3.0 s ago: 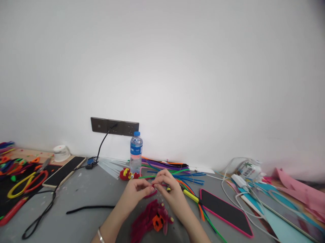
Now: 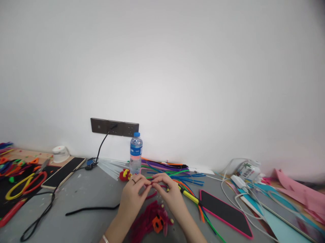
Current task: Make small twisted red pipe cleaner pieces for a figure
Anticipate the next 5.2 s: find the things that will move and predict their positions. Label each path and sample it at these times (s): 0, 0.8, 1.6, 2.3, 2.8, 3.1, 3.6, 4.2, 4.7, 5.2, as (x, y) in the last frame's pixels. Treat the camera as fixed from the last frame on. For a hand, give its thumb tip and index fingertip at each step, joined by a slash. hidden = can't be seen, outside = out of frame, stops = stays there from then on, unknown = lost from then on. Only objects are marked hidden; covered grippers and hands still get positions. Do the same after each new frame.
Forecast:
left hand: (149, 184)/(150, 187) (151, 185)/(154, 186) (150, 184)/(151, 185) (150, 186)/(153, 191) (152, 184)/(152, 187) (152, 183)/(151, 187) (153, 184)/(153, 185) (154, 185)/(155, 186) (154, 189)/(154, 186) (148, 183)/(148, 184)
right hand: (154, 183)/(154, 185) (153, 185)/(153, 190) (151, 186)/(153, 188) (155, 189)/(156, 194) (153, 188)/(155, 189) (153, 186)/(155, 187) (154, 187)/(155, 187) (155, 186)/(157, 188) (155, 185)/(157, 188) (153, 187)/(152, 192)

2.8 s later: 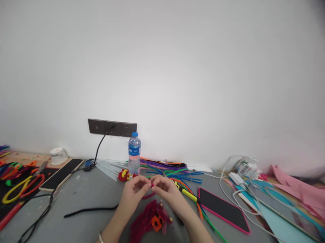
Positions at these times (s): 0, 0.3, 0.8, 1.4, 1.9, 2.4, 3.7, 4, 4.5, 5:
short red pipe cleaner piece: (148, 196) (148, 196) (148, 196) (148, 196) (148, 196) (148, 196) (151, 184) stops
left hand: (151, 183)/(150, 186) (150, 182)/(150, 186) (151, 183)/(152, 184) (152, 184)/(154, 185) (152, 188)/(153, 186) (147, 182)/(147, 184) (148, 184)/(147, 184) (147, 181)/(147, 183) (148, 185)/(146, 180) (150, 187)/(148, 186)
right hand: (152, 188)/(154, 188) (152, 186)/(153, 186) (152, 186)/(154, 186) (153, 185)/(155, 187) (154, 185)/(156, 187) (152, 187)/(151, 191) (156, 182)/(155, 185) (157, 184)/(155, 187) (155, 184)/(154, 187) (156, 186)/(154, 188)

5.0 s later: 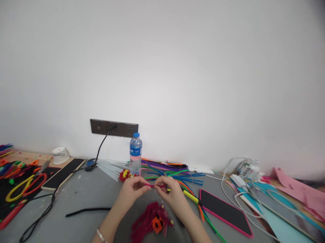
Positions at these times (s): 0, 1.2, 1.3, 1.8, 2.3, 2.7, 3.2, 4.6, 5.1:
short red pipe cleaner piece: (151, 186) (159, 190) (160, 193) (160, 196) (159, 200) (158, 204) (158, 197) (154, 195) (155, 193)
left hand: (151, 188)/(149, 187) (154, 192)/(149, 198) (155, 195)/(150, 201) (157, 204)/(152, 210) (154, 209)/(151, 215) (154, 217)/(153, 222) (155, 209)/(152, 211) (153, 206)/(147, 204) (153, 202)/(144, 201)
right hand: (157, 187)/(155, 188) (153, 194)/(155, 196) (154, 198)/(156, 199) (156, 208)/(157, 209) (155, 215)/(157, 211) (155, 220)/(156, 214) (154, 206)/(156, 205) (153, 191)/(157, 192) (151, 198)/(152, 196)

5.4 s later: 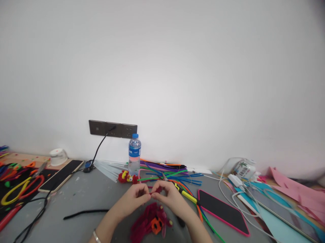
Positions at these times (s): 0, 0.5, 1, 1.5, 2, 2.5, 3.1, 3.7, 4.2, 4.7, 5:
short red pipe cleaner piece: (154, 192) (150, 190) (151, 191) (152, 191) (152, 187) (147, 185) (146, 186) (147, 184) (149, 185) (153, 190) (156, 195)
left hand: (152, 197)/(146, 199) (151, 189)/(150, 191) (151, 189)/(151, 191) (151, 189)/(152, 192) (148, 185)/(147, 187) (147, 181)/(145, 178) (146, 179)/(144, 177) (146, 179)/(142, 175) (149, 183)/(145, 183) (153, 190)/(142, 189) (159, 202)/(146, 198)
right hand: (153, 195)/(153, 196) (151, 185)/(155, 192) (152, 185)/(155, 192) (152, 186)/(156, 192) (155, 181)/(157, 187) (151, 189)/(153, 195) (150, 191)/(151, 197) (152, 189)/(152, 195) (152, 186)/(155, 187) (156, 191)/(156, 193) (158, 196)/(157, 196)

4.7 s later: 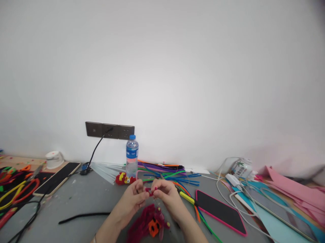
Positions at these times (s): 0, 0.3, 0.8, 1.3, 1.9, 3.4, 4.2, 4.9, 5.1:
short red pipe cleaner piece: (150, 192) (152, 197) (153, 195) (153, 191) (152, 185) stops
left hand: (150, 192)/(139, 191) (155, 204)/(142, 201) (155, 198)/(144, 195) (151, 191)/(142, 192) (150, 188)/(141, 192) (152, 192)/(150, 196) (151, 190)/(151, 198) (150, 191)/(150, 192) (150, 189)/(149, 187)
right hand: (152, 192)/(152, 194) (154, 198)/(153, 198) (151, 200)/(149, 194) (152, 194)/(155, 193) (150, 187)/(153, 187) (149, 185)/(150, 173) (152, 185)/(154, 189) (152, 183)/(153, 190) (152, 181)/(154, 187)

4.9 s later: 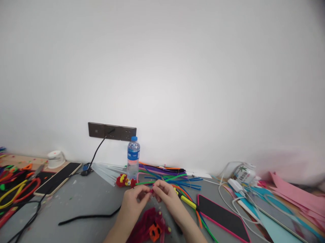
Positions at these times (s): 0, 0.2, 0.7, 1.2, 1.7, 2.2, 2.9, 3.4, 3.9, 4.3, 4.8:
short red pipe cleaner piece: (152, 191) (151, 189) (151, 189) (152, 190) (151, 189) (149, 189) (150, 189) (153, 191) (153, 198) (153, 201) (152, 203)
left hand: (151, 194)/(151, 195) (152, 192)/(150, 189) (149, 192)/(150, 192) (151, 189)/(150, 189) (150, 191)/(150, 190) (149, 187)/(147, 190) (150, 191)/(148, 196) (152, 189)/(150, 198) (156, 202)/(153, 209) (153, 207)/(154, 210) (153, 208)/(153, 210)
right hand: (153, 186)/(154, 193) (153, 184)/(155, 190) (153, 185)/(155, 190) (153, 185)/(155, 189) (152, 188)/(154, 190) (151, 189)/(152, 192) (150, 188)/(153, 190) (153, 189)/(159, 188) (154, 199)/(157, 196) (154, 201)/(156, 200) (153, 199)/(154, 200)

